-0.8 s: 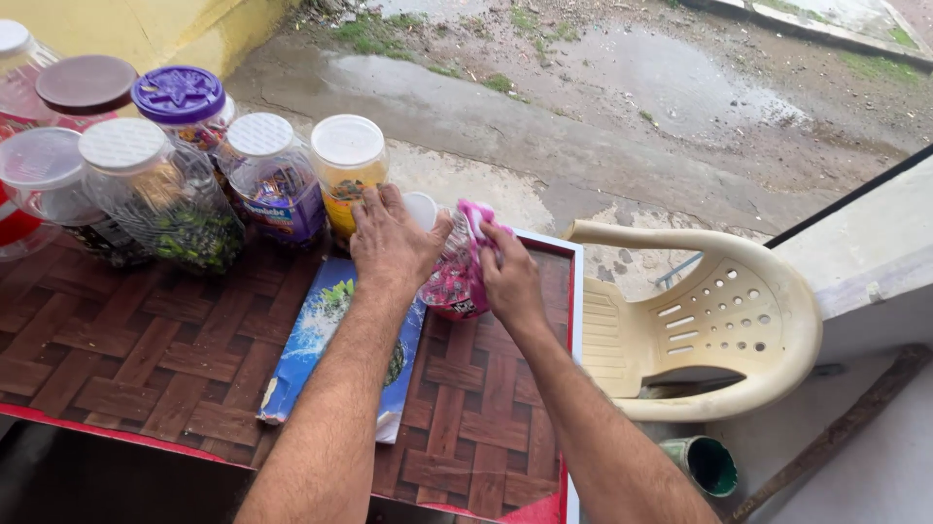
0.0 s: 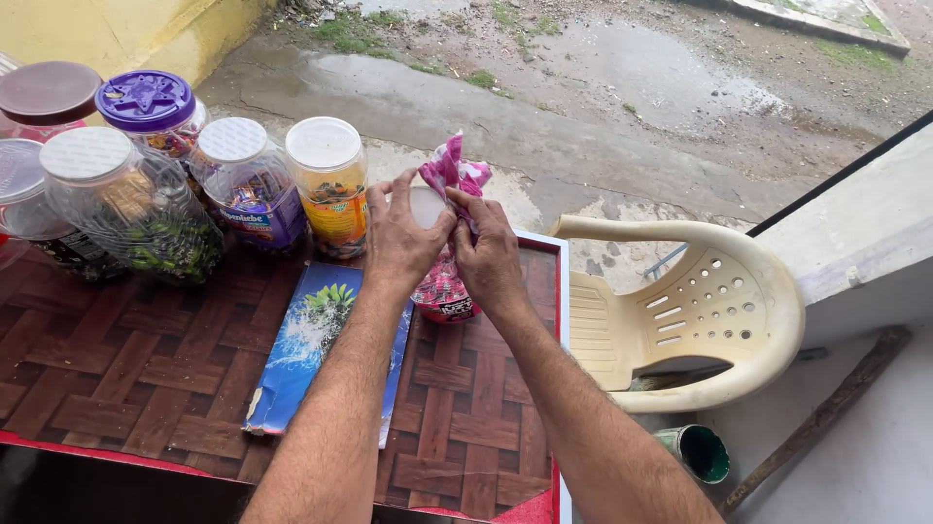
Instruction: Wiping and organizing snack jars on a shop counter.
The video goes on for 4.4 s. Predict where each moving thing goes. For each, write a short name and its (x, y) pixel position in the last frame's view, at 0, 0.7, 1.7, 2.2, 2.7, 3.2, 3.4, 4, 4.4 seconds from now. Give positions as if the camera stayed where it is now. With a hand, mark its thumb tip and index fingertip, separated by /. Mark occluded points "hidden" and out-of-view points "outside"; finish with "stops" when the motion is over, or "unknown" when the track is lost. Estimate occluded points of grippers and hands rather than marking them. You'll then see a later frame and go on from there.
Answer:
clear jelly jar with pink label and white lid: (440, 268) (401, 252) (415, 260) (399, 262) (416, 263) (405, 272) (376, 286) (343, 292) (347, 293)
pink and white cloth: (455, 173) (457, 232) (478, 275) (467, 270) (489, 291) (475, 303) (460, 348) (410, 285) (409, 304)
left hand: (454, 215)/(411, 173) (403, 191)/(341, 180) (415, 204)/(356, 182) (385, 204)/(325, 190) (417, 205)/(359, 183) (412, 222)/(359, 187) (391, 228)/(333, 191) (344, 238)/(281, 203) (351, 233)/(287, 201)
right hand: (458, 221)/(449, 189) (439, 295)/(463, 234) (429, 335)/(471, 267) (416, 332)/(460, 264) (425, 338)/(453, 299) (421, 349)/(460, 324) (400, 350)/(438, 326) (355, 351)/(395, 280) (350, 351)/(385, 298)

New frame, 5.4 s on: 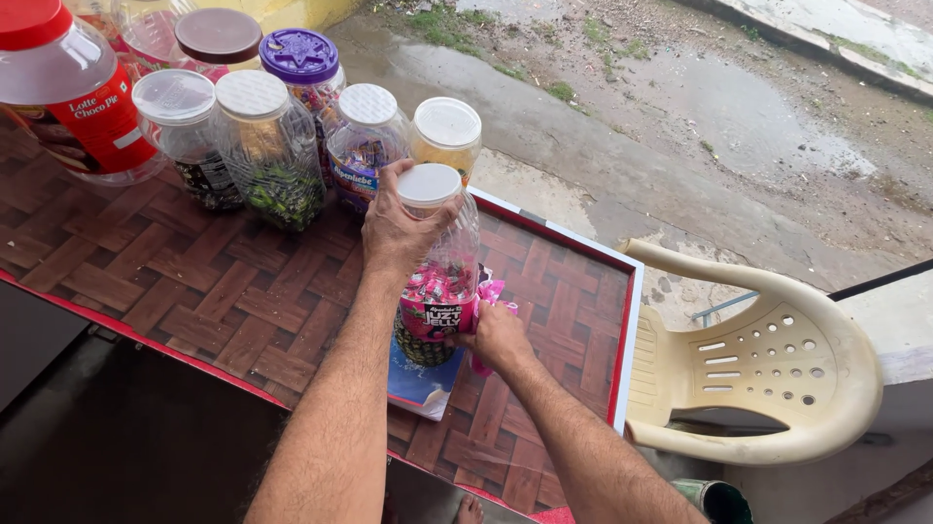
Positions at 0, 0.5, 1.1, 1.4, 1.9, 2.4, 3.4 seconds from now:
clear jelly jar with pink label and white lid: (437, 261) (432, 261) (431, 262) (441, 272) (435, 280) (446, 292) (492, 270)
pink and white cloth: (490, 295) (480, 309) (480, 311) (499, 217) (492, 165) (474, 167) (561, 176)
left hand: (463, 204)/(409, 166) (452, 197)/(397, 165) (453, 201)/(395, 167) (484, 221)/(424, 170) (469, 225)/(425, 177) (475, 255)/(437, 187) (494, 328)/(452, 236)
right hand: (445, 347)/(467, 307) (463, 333)/(484, 336) (468, 332)/(483, 337) (482, 255)/(489, 213) (475, 211)/(478, 166) (412, 232)/(462, 179) (514, 217)/(547, 185)

